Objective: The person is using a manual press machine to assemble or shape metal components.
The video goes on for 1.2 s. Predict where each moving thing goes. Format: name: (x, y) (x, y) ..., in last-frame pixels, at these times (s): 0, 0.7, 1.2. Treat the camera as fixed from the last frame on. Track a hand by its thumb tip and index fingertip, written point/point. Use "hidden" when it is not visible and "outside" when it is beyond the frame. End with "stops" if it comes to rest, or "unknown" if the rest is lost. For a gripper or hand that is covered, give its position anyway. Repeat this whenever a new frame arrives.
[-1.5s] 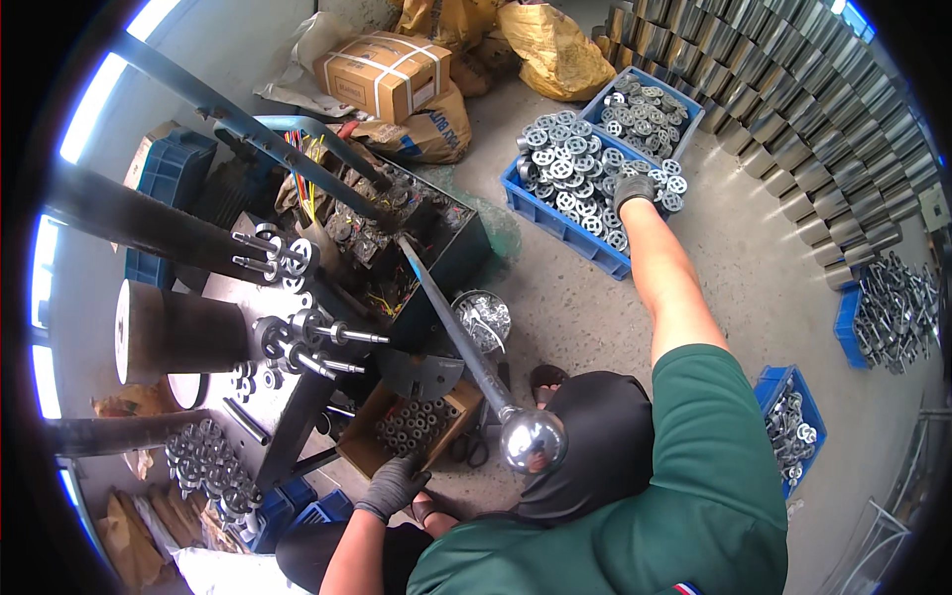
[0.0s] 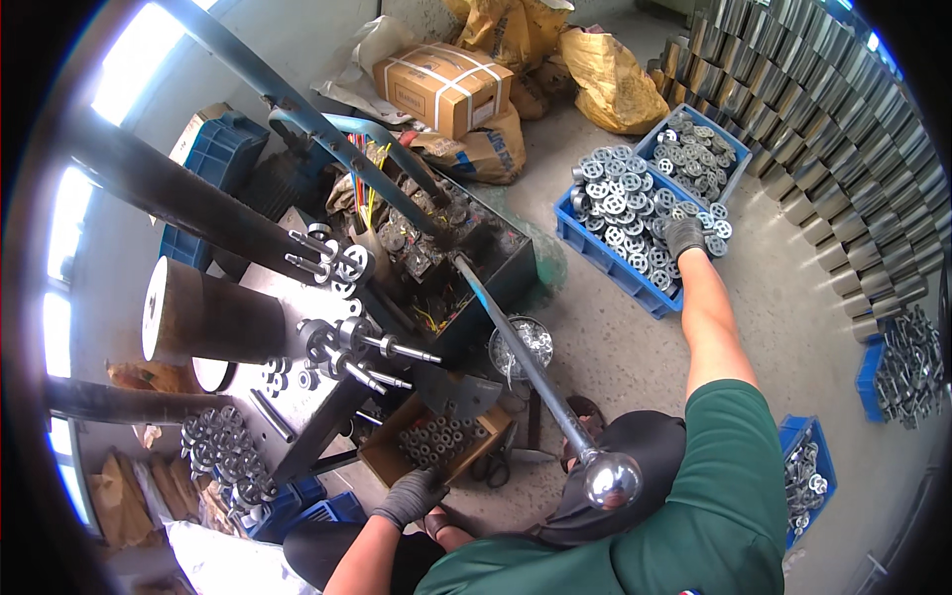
handful of silver spoked metal discs: (681, 217) (681, 221) (698, 299)
left hand: (448, 490)/(441, 477) (449, 490)/(441, 478) (464, 485)/(457, 465)
right hand: (673, 231)/(672, 229) (672, 227)/(673, 219) (672, 300)/(677, 290)

